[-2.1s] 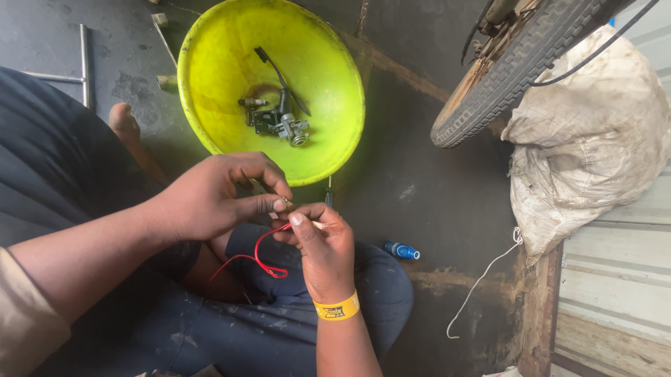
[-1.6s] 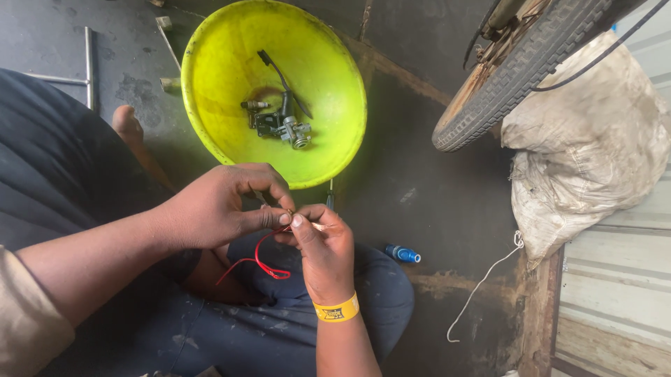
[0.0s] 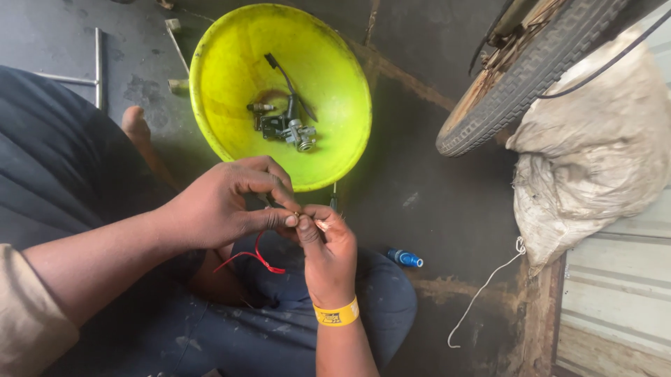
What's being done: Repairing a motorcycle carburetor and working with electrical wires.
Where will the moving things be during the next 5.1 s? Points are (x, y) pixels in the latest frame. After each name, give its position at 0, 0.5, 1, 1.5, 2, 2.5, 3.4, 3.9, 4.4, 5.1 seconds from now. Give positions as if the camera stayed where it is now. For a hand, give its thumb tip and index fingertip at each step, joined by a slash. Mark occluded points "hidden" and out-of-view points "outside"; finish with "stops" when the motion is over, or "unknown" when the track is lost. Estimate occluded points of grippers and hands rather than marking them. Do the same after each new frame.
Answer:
red wire with bare copper strands: (259, 249) (259, 254) (260, 250) (266, 249) (259, 256) (265, 248) (258, 250) (260, 252) (278, 245) (294, 228)
small brass carburetor jet: (296, 215) (295, 213) (295, 211) (294, 209) hidden hidden hidden hidden (292, 185) (283, 194)
left hand: (289, 227)/(288, 216) (283, 228)/(294, 211) (265, 192)/(264, 183) (290, 220)/(300, 214) (292, 222)/(288, 215) (253, 157)/(251, 153) (277, 201)/(290, 185) (292, 223)/(296, 215) (283, 192)/(286, 187) (281, 206)/(277, 196)
right hand: (303, 219)/(294, 214) (302, 219)/(294, 216) (307, 219)/(306, 219) (317, 218)/(313, 219) (302, 222)/(297, 214) (310, 220)/(304, 219) (310, 220)/(300, 217) (308, 220)/(298, 215) (318, 217)/(313, 218) (316, 219)/(321, 221)

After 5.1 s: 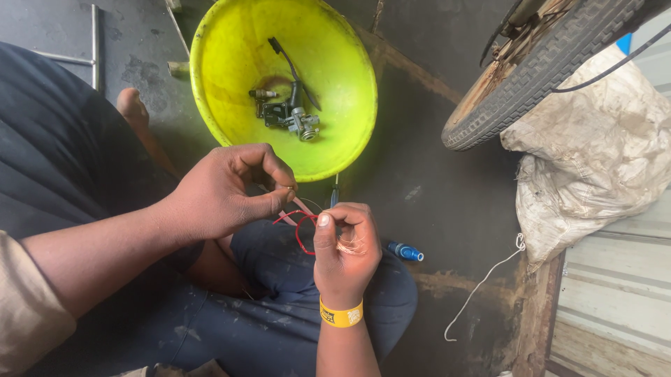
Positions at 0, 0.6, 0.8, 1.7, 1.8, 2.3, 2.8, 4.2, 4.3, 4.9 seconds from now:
red wire with bare copper strands: (300, 224) (322, 205) (321, 207) (321, 206) (320, 205) (321, 206) (319, 206) (322, 248) (321, 248) (314, 243)
right hand: (323, 215)/(328, 218) (314, 213)/(323, 217) (317, 212)/(325, 216) (316, 213)/(323, 216) (316, 213)/(323, 216) (316, 212)/(325, 216) (313, 214)/(322, 216) (303, 215)/(311, 217) stops

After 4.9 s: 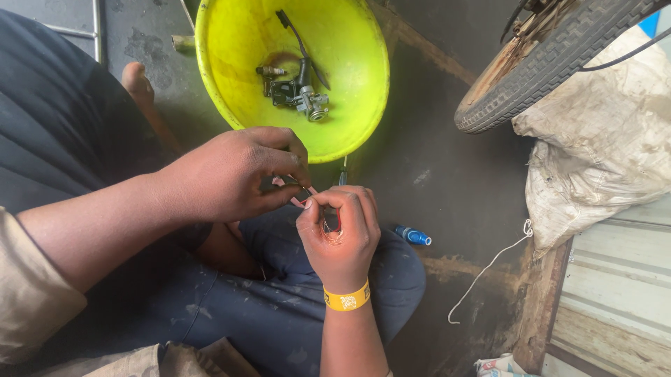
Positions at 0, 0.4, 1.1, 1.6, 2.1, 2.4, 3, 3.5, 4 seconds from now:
red wire with bare copper strands: (327, 230) (299, 204) (287, 202) (286, 221) (290, 228) (285, 215) (285, 232) (256, 216) (217, 195)
left hand: (296, 198)/(302, 186) (299, 199)/(306, 183) (293, 171)/(293, 154) (304, 200)/(312, 180) (310, 202)/(306, 192) (309, 184)/(302, 184) (313, 209)/(313, 204) (286, 146)/(288, 157) (231, 105)/(240, 117)
right hand: (311, 200)/(321, 201) (310, 196)/(320, 194) (318, 196)/(323, 192) (321, 197)/(325, 191) (317, 203)/(322, 199) (312, 209)/(315, 206) (318, 213)/(323, 211) (553, 323)/(546, 217) unknown

